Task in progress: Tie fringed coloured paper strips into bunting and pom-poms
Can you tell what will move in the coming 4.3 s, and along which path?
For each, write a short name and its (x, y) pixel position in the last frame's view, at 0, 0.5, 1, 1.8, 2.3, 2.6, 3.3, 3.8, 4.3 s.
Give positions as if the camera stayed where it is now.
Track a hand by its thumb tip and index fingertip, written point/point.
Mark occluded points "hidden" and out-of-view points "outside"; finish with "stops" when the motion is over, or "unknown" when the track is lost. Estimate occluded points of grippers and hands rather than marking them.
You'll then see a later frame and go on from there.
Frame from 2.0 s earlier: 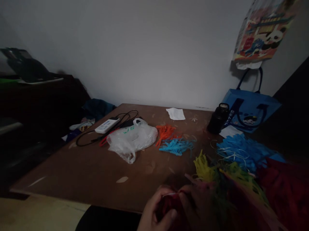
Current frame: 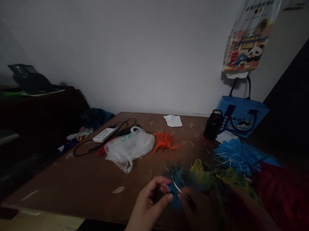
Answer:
small blue fringed paper piece: (177, 183) (176, 202) (177, 206) (173, 209) (173, 207) (172, 207) (171, 204) (171, 184) (173, 185)
orange fringed paper piece: (164, 141) (164, 141) (164, 141) (164, 141) (164, 141) (164, 141) (164, 141) (164, 141) (164, 152)
white string: (178, 188) (179, 190) (175, 197) (173, 199) (173, 198) (172, 197) (172, 195) hidden hidden
left hand: (172, 195)/(171, 188) (173, 203)/(175, 203) (177, 211)/(179, 205) (169, 204)/(170, 201) (172, 207)/(171, 203) (171, 208)/(172, 204) (161, 187)/(162, 194) (161, 157)/(167, 159) (159, 163)/(162, 161)
right hand: (180, 194)/(178, 200) (180, 199)/(177, 195) (180, 202)/(175, 203) (180, 199)/(175, 208) (176, 201)/(176, 212) (174, 200)/(172, 203) (181, 197)/(180, 203) (175, 187)/(173, 178) (177, 188)/(176, 178)

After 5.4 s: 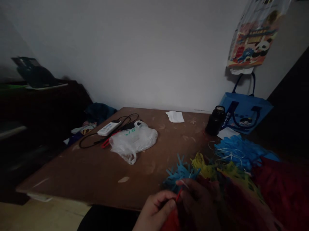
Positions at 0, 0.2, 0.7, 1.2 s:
orange fringed paper piece: (173, 215) (174, 211) (176, 208) (171, 207)
left hand: (175, 202)/(181, 207) (175, 199)/(179, 201) (178, 201)/(181, 206) (171, 194)/(171, 197)
right hand: (180, 192)/(175, 187) (180, 195)/(174, 190) (181, 195)/(178, 199) (182, 185)/(179, 194)

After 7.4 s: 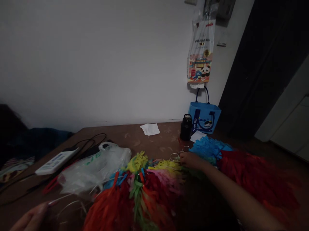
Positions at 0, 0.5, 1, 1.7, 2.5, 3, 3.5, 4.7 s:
small blue fringed paper piece: (115, 179) (110, 167) (113, 175) (116, 176) (129, 167) (135, 157) (126, 196) (160, 205)
orange fringed paper piece: (102, 210) (104, 190) (109, 202) (121, 201) (122, 190) (122, 181) (131, 220) hidden
multicoloured fringed paper bunch: (142, 192) (138, 173) (138, 186) (150, 189) (155, 174) (149, 173) (153, 183) (138, 220)
white string: (65, 198) (71, 174) (170, 153) (179, 165) (191, 145) (177, 140) (169, 202) (173, 170)
right hand: (179, 166)/(179, 164) (189, 137)/(191, 140) (188, 143)/(190, 145) (189, 161)/(192, 167) (213, 135)/(214, 140) (191, 135)/(197, 140) (162, 219)/(163, 225) (196, 161)/(195, 161)

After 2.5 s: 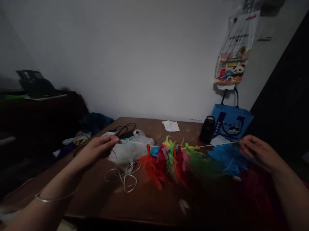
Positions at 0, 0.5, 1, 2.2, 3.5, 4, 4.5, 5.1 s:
small blue fringed paper piece: (154, 152) (159, 145) (149, 176) (176, 192) (185, 208) (182, 214) (181, 213) (181, 210)
orange fringed paper piece: (150, 167) (150, 161) (151, 195) hidden (163, 173) (168, 181) (172, 189) (171, 179)
multicoloured fringed paper bunch: (174, 164) (171, 161) (172, 171) (161, 194) (175, 187) (174, 193) (181, 194) (179, 189)
white string: (212, 145) (200, 137) (185, 191) (193, 164) (200, 163) stops
right hand: (240, 140)/(241, 145) (214, 136)/(220, 142) (178, 203)/(177, 209) (217, 162)/(215, 162) (173, 189)/(174, 178) (175, 196)/(177, 193) (184, 198)/(182, 181) (173, 192)/(172, 182)

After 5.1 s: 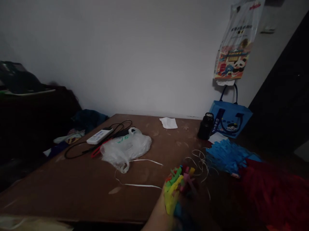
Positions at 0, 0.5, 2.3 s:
small blue fringed paper piece: (179, 210) (146, 192) (105, 158)
multicoloured fringed paper bunch: (178, 189) (141, 176) (90, 150)
white string: (199, 164) (178, 171) (165, 158)
left hand: (189, 199)/(180, 170) (145, 178)/(145, 168) (100, 151)/(97, 143)
right hand: (172, 193)/(171, 182) (194, 182)/(191, 179) (214, 168)/(206, 161)

